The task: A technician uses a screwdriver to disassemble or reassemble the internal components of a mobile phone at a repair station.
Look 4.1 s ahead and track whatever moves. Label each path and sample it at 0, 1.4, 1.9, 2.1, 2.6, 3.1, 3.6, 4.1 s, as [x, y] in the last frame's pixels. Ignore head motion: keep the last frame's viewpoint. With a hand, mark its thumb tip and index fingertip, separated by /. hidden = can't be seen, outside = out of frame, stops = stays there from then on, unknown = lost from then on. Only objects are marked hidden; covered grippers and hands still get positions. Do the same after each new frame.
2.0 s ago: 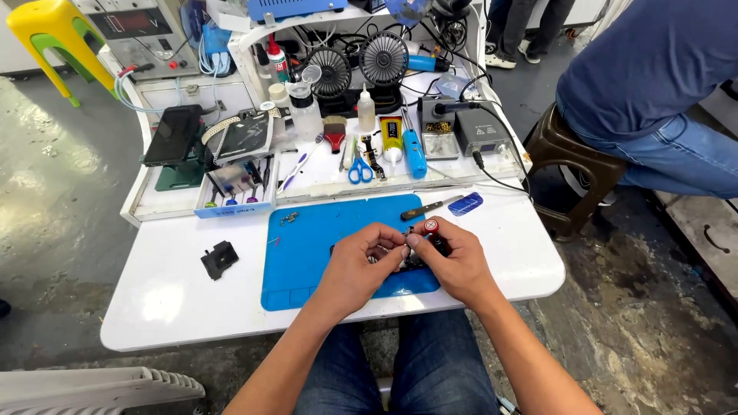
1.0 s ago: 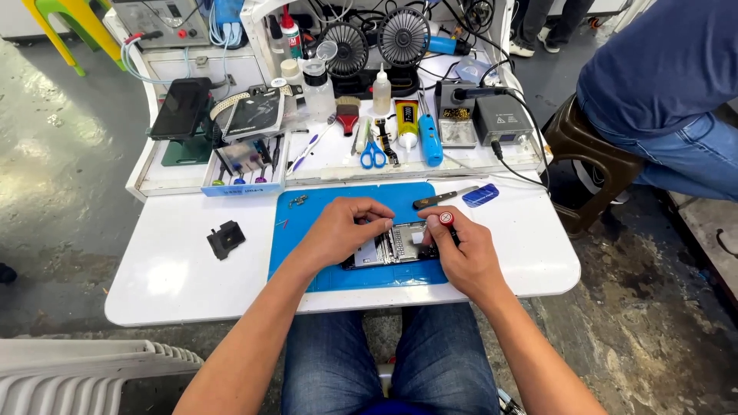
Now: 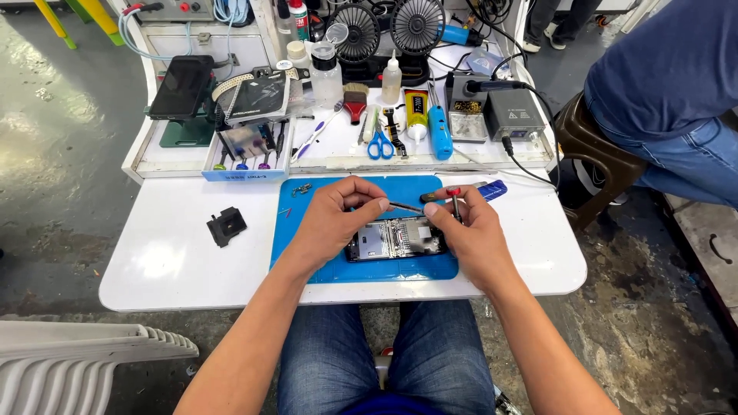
red-capped precision screwdriver: [455, 206] [447, 196] [443, 199] [441, 201] [450, 201] [464, 223] [431, 250] [425, 272]
thin metal hinge strip: [404, 206] [414, 223] [414, 227] [414, 227] [406, 205] [404, 221] [397, 235] [398, 236]
left hand: [385, 203]/[386, 198] [378, 258]/[392, 249] [372, 260]/[389, 257] [372, 259]/[388, 256] [372, 237]/[380, 219] [397, 211]/[400, 200] [396, 221]/[402, 209] [397, 223]/[402, 213]
right hand: [430, 210]/[435, 201] [419, 208]/[421, 197] [418, 211]/[416, 197] [417, 213]/[415, 200] [420, 212]/[422, 206] [437, 216]/[428, 219] [434, 246]/[418, 241] [428, 268]/[409, 256]

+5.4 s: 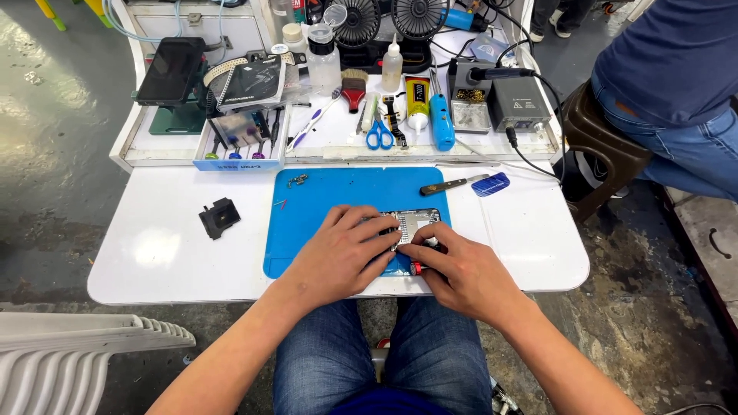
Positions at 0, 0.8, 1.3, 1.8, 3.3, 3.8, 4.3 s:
red-capped precision screwdriver: [420, 266] [486, 242] [462, 213] [420, 188] [379, 148] [370, 151] [416, 166]
right hand: [427, 265]/[404, 252] [495, 214]/[456, 214] [459, 212]/[505, 161] [407, 195]/[432, 151] [371, 155]/[393, 108] [359, 152]/[377, 112] [405, 168]/[434, 120]

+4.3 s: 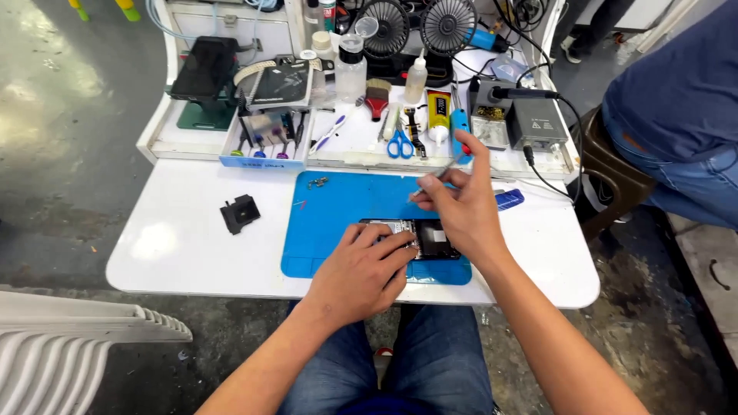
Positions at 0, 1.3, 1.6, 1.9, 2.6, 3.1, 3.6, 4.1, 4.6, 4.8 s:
red-capped precision screwdriver: [437, 176] [432, 206] [417, 205] [423, 202] [422, 204] [423, 173] [389, 161] [405, 162] [453, 229] [452, 230]
right hand: [426, 178]/[458, 134] [427, 209]/[449, 166] [408, 210]/[409, 172] [418, 197]/[413, 171] [423, 197]/[417, 170] [409, 180]/[439, 133] [378, 166]/[399, 124] [395, 166]/[422, 121] [445, 235]/[474, 192] [443, 236]/[472, 194]

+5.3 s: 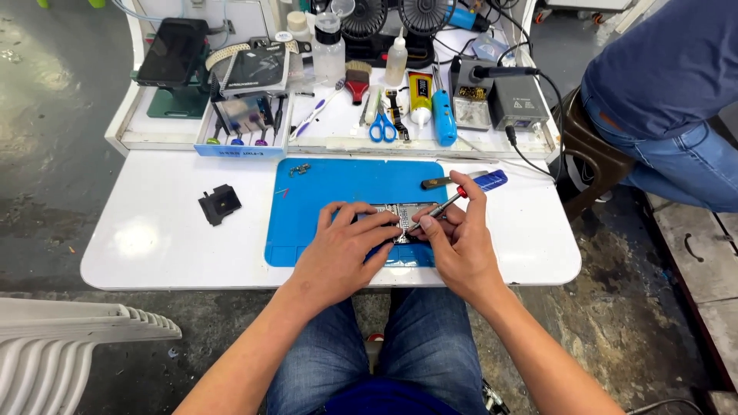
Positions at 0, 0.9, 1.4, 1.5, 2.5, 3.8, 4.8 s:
red-capped precision screwdriver: [436, 211] [408, 219] [413, 221] [409, 230] hidden [438, 182] [415, 165]
left hand: [392, 243]/[401, 234] [391, 242]/[399, 230] [394, 251]/[401, 234] [392, 257]/[403, 236] [388, 247]/[390, 233] [362, 227]/[371, 216] [365, 244]/[365, 207]
right hand: [427, 219]/[451, 175] [409, 218]/[396, 193] [424, 220]/[413, 196] [419, 229]/[411, 203] unknown

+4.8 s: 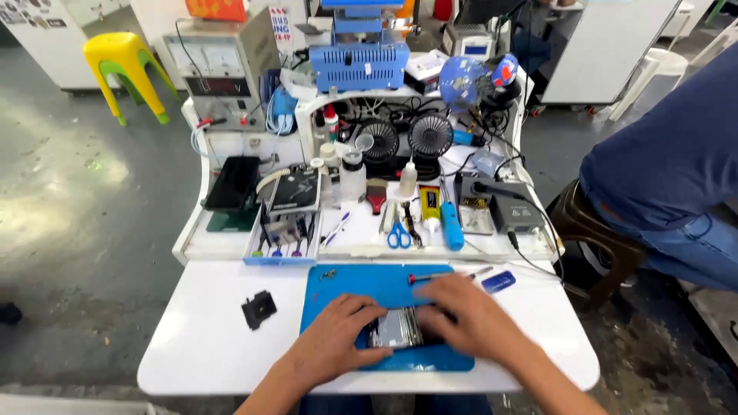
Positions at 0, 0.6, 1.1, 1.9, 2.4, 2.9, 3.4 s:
opened folding phone: [407, 327] [406, 329] [407, 243] [404, 259] [404, 268] [404, 237] [393, 251]
left hand: [388, 352]/[387, 314] [395, 351]/[384, 313] [394, 247]/[397, 242] [390, 240]/[400, 240] [387, 241]/[399, 233] [392, 248]/[382, 223] [379, 239]/[382, 229]
right hand: [420, 318]/[414, 292] [425, 342]/[410, 325] [416, 243]/[413, 251] [425, 239]/[414, 237] [422, 248]/[423, 248] [421, 247]/[428, 223] [404, 268]/[404, 250]

